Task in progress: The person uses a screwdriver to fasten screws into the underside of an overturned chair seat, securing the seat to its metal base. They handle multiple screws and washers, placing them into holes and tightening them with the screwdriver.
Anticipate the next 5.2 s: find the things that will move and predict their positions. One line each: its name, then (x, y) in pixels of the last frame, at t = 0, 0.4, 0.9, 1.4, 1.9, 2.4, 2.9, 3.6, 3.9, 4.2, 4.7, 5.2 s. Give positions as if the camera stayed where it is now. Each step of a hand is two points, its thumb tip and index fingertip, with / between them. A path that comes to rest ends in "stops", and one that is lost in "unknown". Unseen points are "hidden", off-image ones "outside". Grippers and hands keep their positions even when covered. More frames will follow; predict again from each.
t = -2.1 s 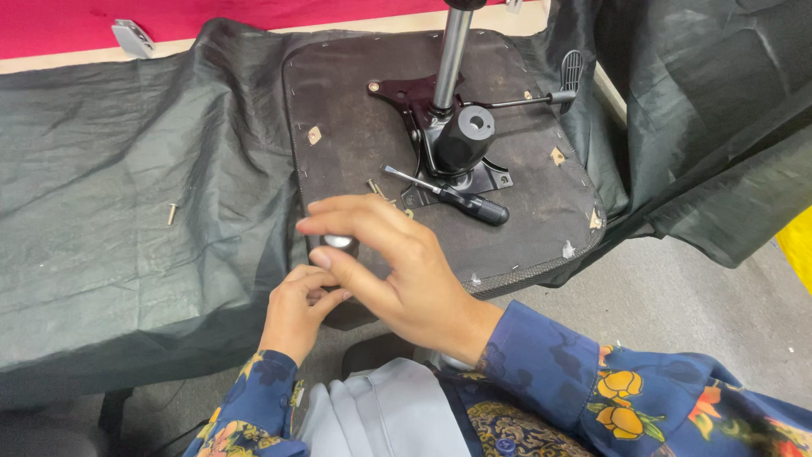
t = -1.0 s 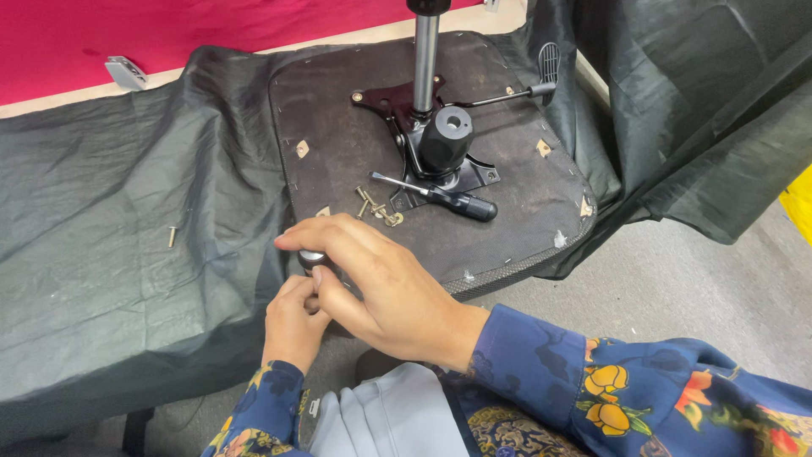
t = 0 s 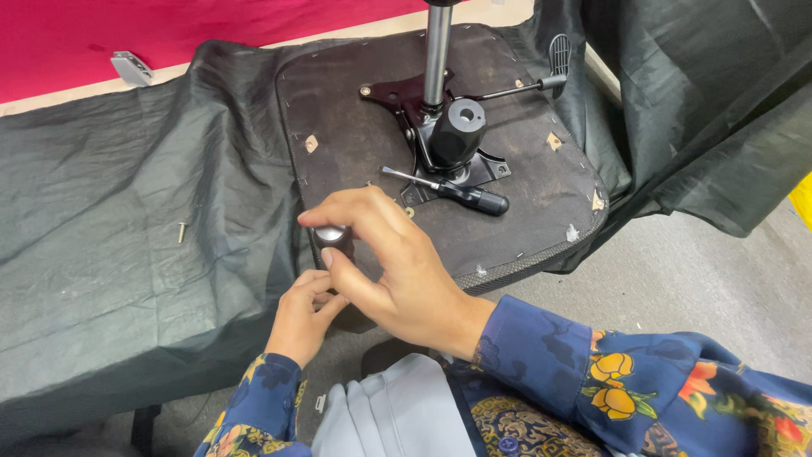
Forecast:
red and black screwdriver: (334, 245) (321, 253) (326, 251) (329, 263) (327, 244) (354, 222) (388, 221) (391, 228) stops
left hand: (348, 297)/(349, 279) (346, 295)/(338, 287) (355, 298)/(352, 272) (357, 288)/(339, 274) (355, 292)/(342, 281) (364, 286)/(349, 278) (357, 286)/(345, 281) (363, 278)/(351, 270) (360, 280)/(348, 282) (365, 264)/(341, 282) (350, 283)/(349, 279) (352, 257)/(330, 284)
right hand: (331, 257)/(309, 223) (308, 273)/(301, 232) (310, 265)/(299, 231) (317, 275)/(288, 234) (319, 258)/(310, 221) (350, 216)/(355, 164) (418, 227)/(421, 228) (411, 261)/(412, 234) (410, 259)/(412, 234) (410, 258)/(411, 235) (407, 255)/(407, 237) (406, 252)/(405, 239)

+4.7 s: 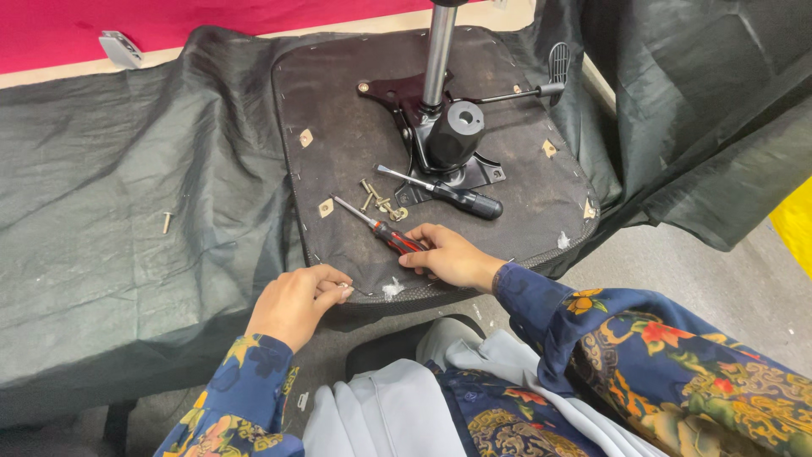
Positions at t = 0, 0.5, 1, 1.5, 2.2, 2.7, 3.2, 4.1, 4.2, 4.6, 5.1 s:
left hand: (345, 289)/(343, 285) (346, 262)/(322, 289) (348, 287)/(340, 283) (350, 260)/(323, 278) (350, 272)/(336, 273) (352, 277)/(331, 287) (350, 292)/(351, 282) (346, 292)/(351, 282) (346, 292)/(350, 281) (351, 287)/(342, 286) (356, 265)/(334, 283)

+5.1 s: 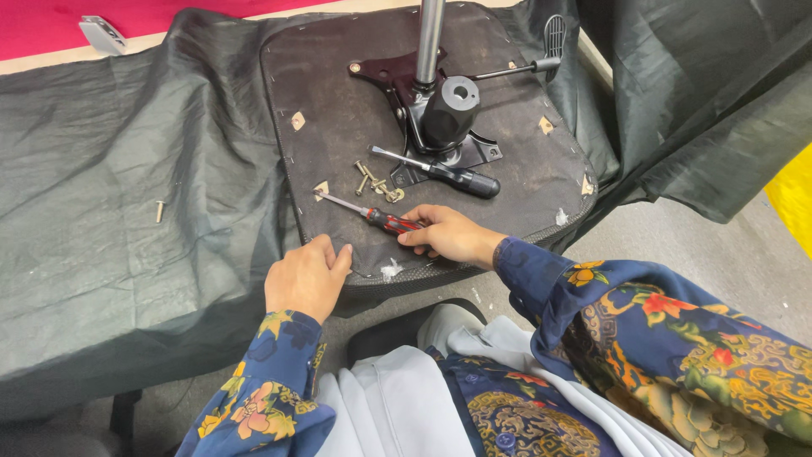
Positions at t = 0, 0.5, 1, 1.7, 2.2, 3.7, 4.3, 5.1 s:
left hand: (352, 248)/(331, 267) (348, 277)/(345, 271) (341, 281)/(350, 273) (354, 263)/(323, 278) (356, 271)/(340, 263) (349, 275)/(348, 271) (353, 275)/(353, 265) (361, 264)/(344, 272)

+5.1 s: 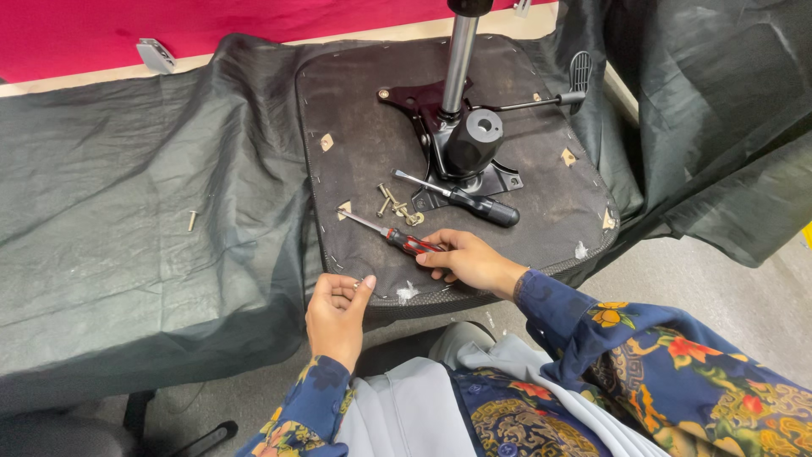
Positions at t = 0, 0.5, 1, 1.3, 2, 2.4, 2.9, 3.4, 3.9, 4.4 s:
red and black screwdriver: (398, 237) (397, 237) (396, 236) (396, 237) (417, 243) (529, 197) (640, 162) (676, 168) stops
silver screw: (358, 283) (353, 285) (355, 280) (363, 244) (370, 196) hidden hidden hidden hidden hidden
left hand: (374, 281)/(358, 287) (360, 289)/(353, 282) (369, 281)/(355, 282) (373, 247)/(362, 245) (371, 200)/(366, 195) (423, 197)/(425, 198) (500, 164)/(542, 181) (582, 245)/(584, 215) (582, 241)/(588, 217) (585, 240)/(591, 212)
right hand: (419, 258)/(418, 249) (417, 257)/(417, 249) (416, 257)/(416, 249) (418, 255)/(417, 248) (436, 257)/(432, 250) (542, 186)/(548, 178) (646, 138)/(660, 140) (671, 146)/(681, 144) (670, 155)/(677, 148) (670, 158)/(676, 147)

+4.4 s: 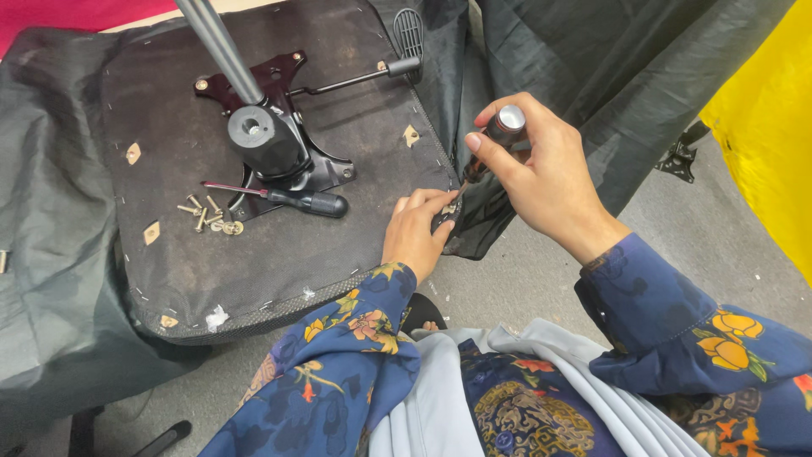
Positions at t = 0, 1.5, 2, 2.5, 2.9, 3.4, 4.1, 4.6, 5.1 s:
red and black screwdriver: (485, 154) (474, 156) (464, 165) (478, 136) (399, 173) (361, 171) (366, 185) stops
black flathead screwdriver: (283, 198) (283, 198) (283, 198) (283, 198) (296, 209) (411, 206) (524, 156) (516, 155) (506, 151)
left hand: (450, 225)/(454, 194) (453, 230)/(436, 187) (461, 206)/(456, 201) (347, 226)/(355, 188) (339, 230)/(357, 208) (413, 219)/(431, 187) (440, 219)/(458, 185) (445, 220)/(457, 190) (448, 216)/(457, 190)
right hand: (474, 139)/(484, 123) (475, 133)/(478, 107) (472, 151)/(463, 131) (494, 108)/(514, 83) (419, 184)/(430, 182) (418, 192)/(402, 181) (520, 140)/(521, 141) (513, 154)/(526, 130) (505, 152)/(513, 119)

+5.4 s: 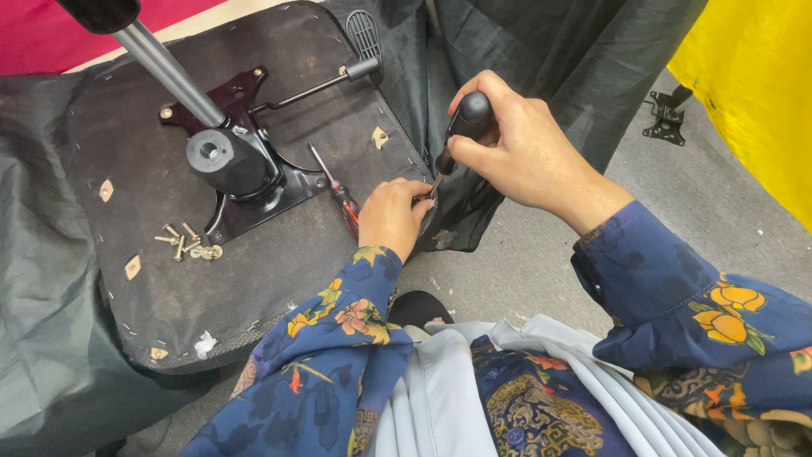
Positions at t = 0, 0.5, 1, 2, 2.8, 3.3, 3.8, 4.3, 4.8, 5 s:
black flathead screwdriver: (455, 143) (447, 126) (450, 114) (391, 128) (403, 151) (393, 155) (412, 151) (404, 149) (392, 134) (407, 96)
left hand: (431, 203)/(431, 191) (428, 205)/(429, 192) (431, 205)/(427, 189) (430, 214)/(425, 185) (434, 213)/(431, 191) (434, 213)/(431, 192) (433, 218)/(422, 169) (408, 228)/(370, 187) (403, 226)/(391, 186) (434, 209)/(425, 180)
right hand: (455, 145)/(460, 112) (451, 134)/(449, 99) (434, 94)/(436, 89) (407, 134)/(422, 118) (446, 155)/(443, 118) (430, 153)/(428, 119) (442, 150)/(436, 116) (427, 133)/(436, 103) (424, 149)/(431, 105) (426, 147)/(433, 116)

